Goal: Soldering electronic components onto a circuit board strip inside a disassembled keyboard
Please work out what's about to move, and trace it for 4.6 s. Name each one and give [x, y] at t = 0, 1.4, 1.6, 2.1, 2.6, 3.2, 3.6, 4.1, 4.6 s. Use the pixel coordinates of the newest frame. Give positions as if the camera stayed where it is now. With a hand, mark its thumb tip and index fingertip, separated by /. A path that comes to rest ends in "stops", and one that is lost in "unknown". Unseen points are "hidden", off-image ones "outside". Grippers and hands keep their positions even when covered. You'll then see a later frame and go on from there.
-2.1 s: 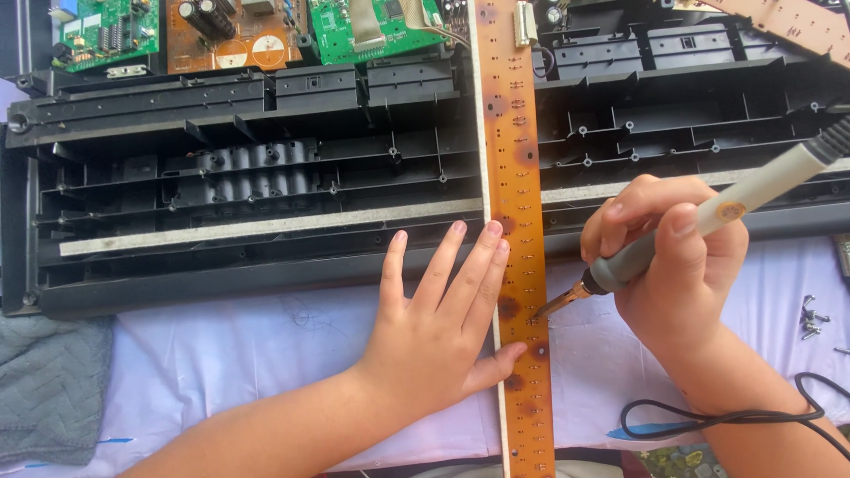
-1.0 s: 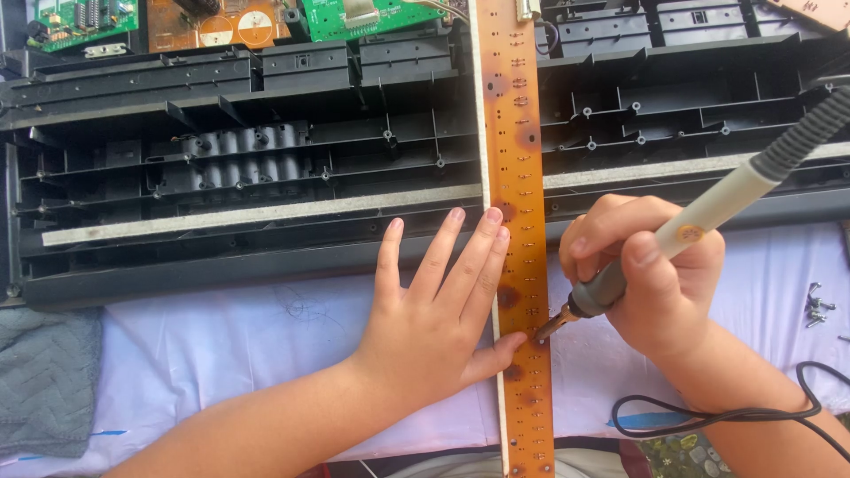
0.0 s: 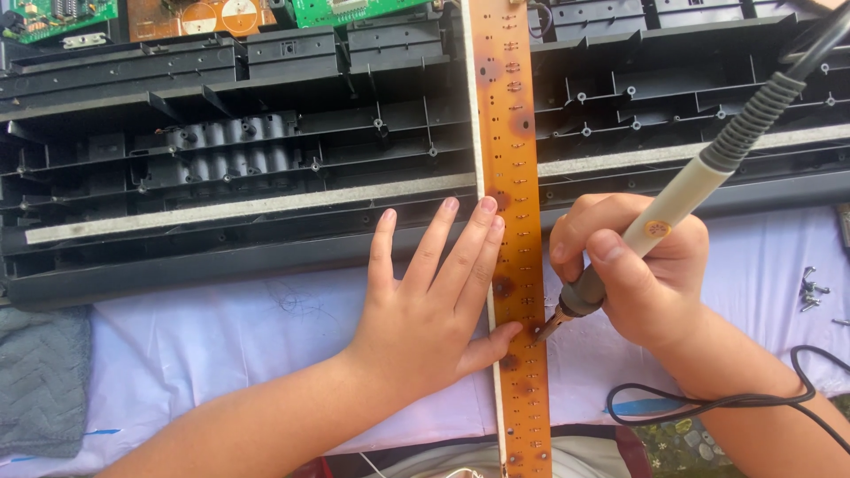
gray and white soldering iron: [655, 227] [657, 226] [669, 234] [638, 246] [632, 245] [638, 251] [633, 251] [625, 247] [667, 251]
left hand: [522, 317]/[497, 222] [537, 373]/[499, 224] stops
right hand: [594, 230]/[567, 261] [592, 233]/[564, 261] [604, 243]/[571, 264] [579, 256]/[562, 280] [571, 260]/[554, 280] [573, 265]/[565, 288] [571, 265]/[560, 287] [562, 262]/[549, 282] [600, 255]/[580, 272]

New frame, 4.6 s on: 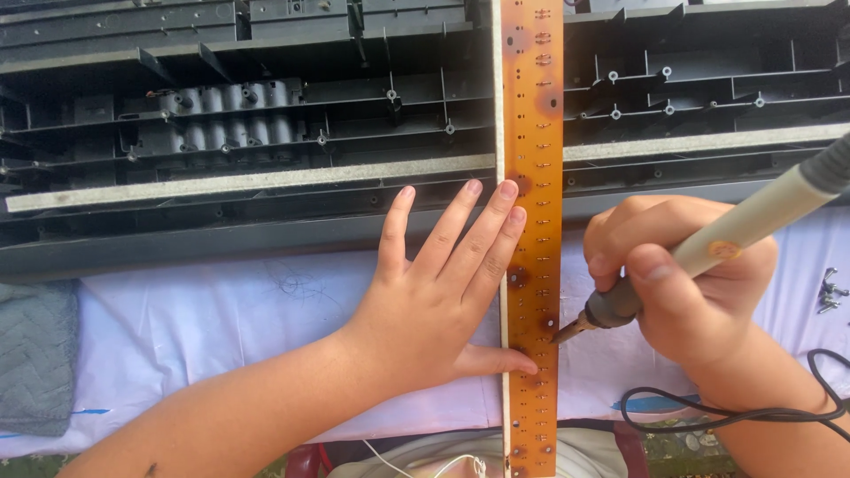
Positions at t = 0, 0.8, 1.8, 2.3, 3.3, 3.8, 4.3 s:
gray and white soldering iron: [715, 247] [706, 256] [710, 251] [723, 257] [762, 299] [802, 297] [795, 296]
left hand: [547, 371]/[517, 208] [548, 371]/[516, 209] [545, 370]/[550, 242] [544, 370]/[549, 239] stops
right hand: [640, 249]/[609, 266] [635, 252]/[604, 274] [637, 247]/[609, 274] [646, 249]/[614, 269] [722, 279]/[653, 275] [779, 281]/[690, 265] [766, 275]/[685, 273]

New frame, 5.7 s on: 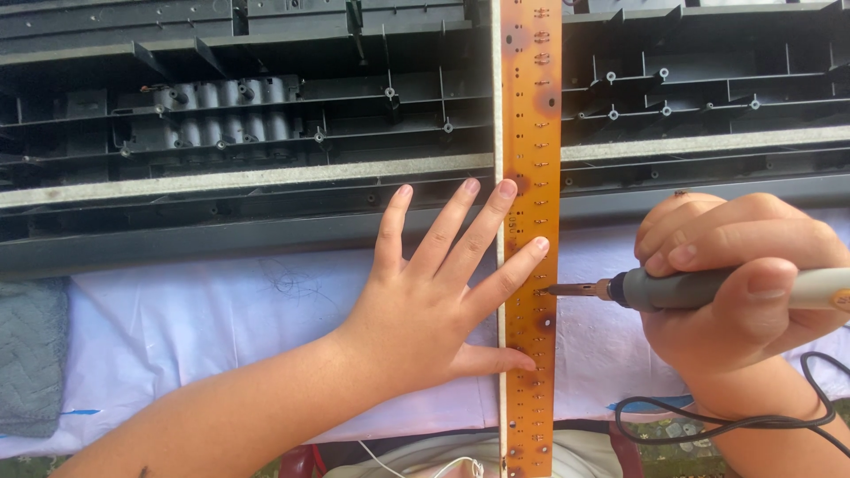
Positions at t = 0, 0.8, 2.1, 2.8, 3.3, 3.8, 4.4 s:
gray and white soldering iron: [801, 289] [729, 279] [743, 269] [744, 266] [755, 263] [747, 254] [753, 252]
left hand: [543, 371]/[543, 240] [542, 371]/[544, 239] [545, 369]/[531, 224] [545, 369]/[530, 223] [544, 367]/[523, 216] stops
right hand: [780, 264]/[690, 264] [806, 266]/[714, 246] [831, 265]/[735, 236] [830, 254]/[737, 233] [844, 267]/[756, 222] [835, 249]/[748, 213] [848, 242]/[752, 214]

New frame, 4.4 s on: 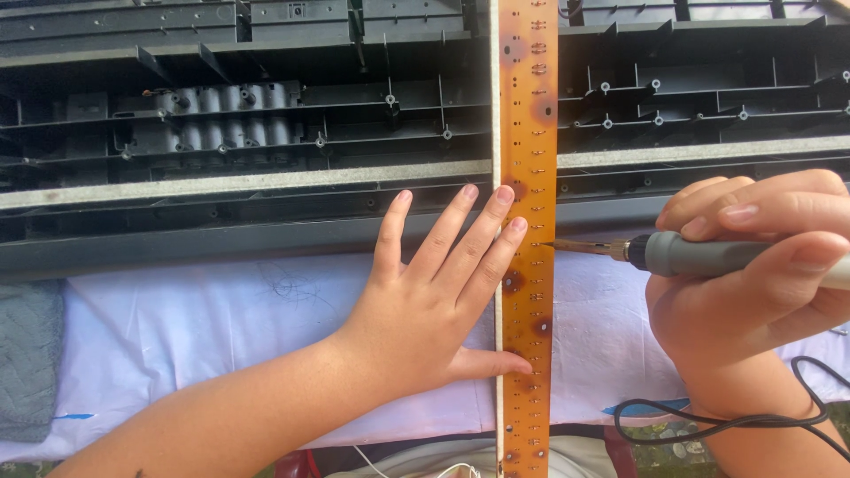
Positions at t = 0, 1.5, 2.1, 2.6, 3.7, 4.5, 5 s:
gray and white soldering iron: [741, 258] outside [774, 212] [764, 224] [773, 234] [761, 224] [766, 225]
left hand: [541, 373]/[520, 219] [549, 407]/[556, 362] [545, 382]/[561, 334] [541, 377]/[558, 330] stops
right hand: [829, 248]/[740, 221] [843, 232]/[760, 190] [840, 208]/[773, 175] [828, 229]/[766, 188] [829, 249]/[780, 195] [813, 233]/[779, 197] [817, 267]/[778, 200]

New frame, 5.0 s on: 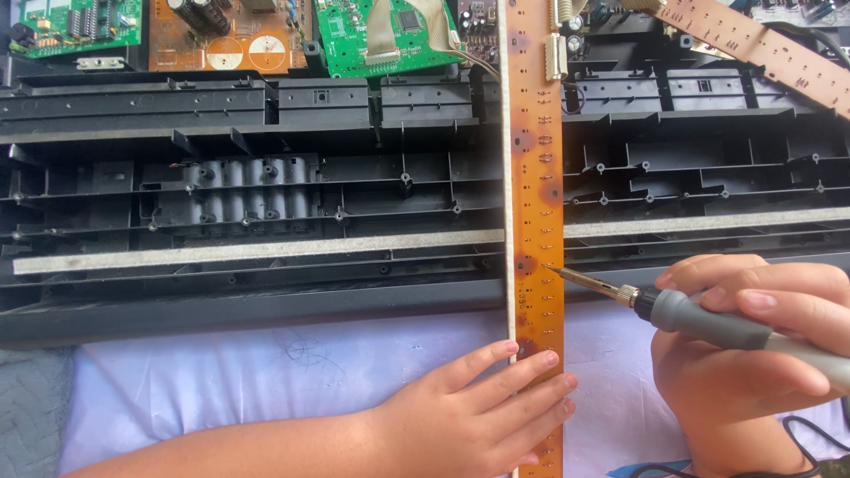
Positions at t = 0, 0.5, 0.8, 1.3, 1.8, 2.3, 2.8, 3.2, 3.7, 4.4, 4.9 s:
gray and white soldering iron: [757, 336] [764, 331] [761, 331] [756, 330] [763, 329] stops
right hand: [805, 392]/[765, 306] [820, 372]/[770, 293] [817, 375]/[770, 295] [811, 370]/[766, 295] [819, 375]/[770, 293] [819, 373]/[771, 291] [817, 357]/[771, 281] [822, 362]/[775, 280] [819, 364]/[771, 284] [815, 360]/[773, 286] [816, 367]/[770, 287]

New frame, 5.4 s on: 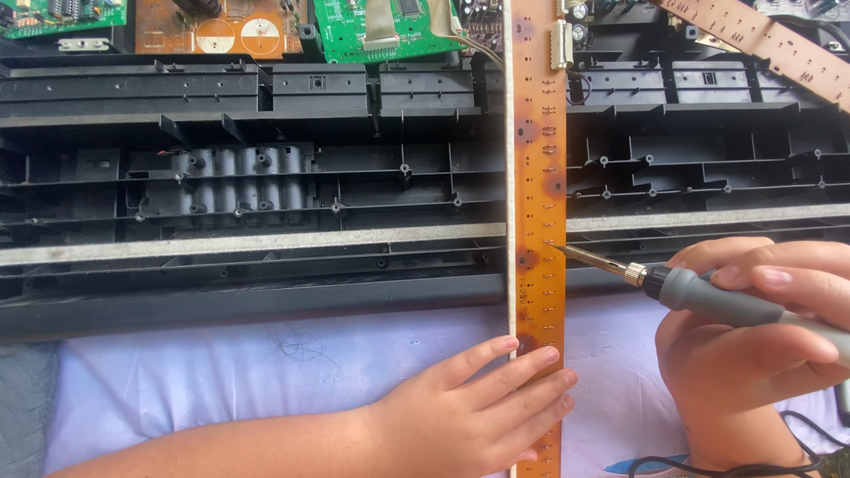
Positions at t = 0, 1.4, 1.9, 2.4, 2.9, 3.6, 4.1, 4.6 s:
gray and white soldering iron: [770, 313] [772, 305] [774, 296] stops

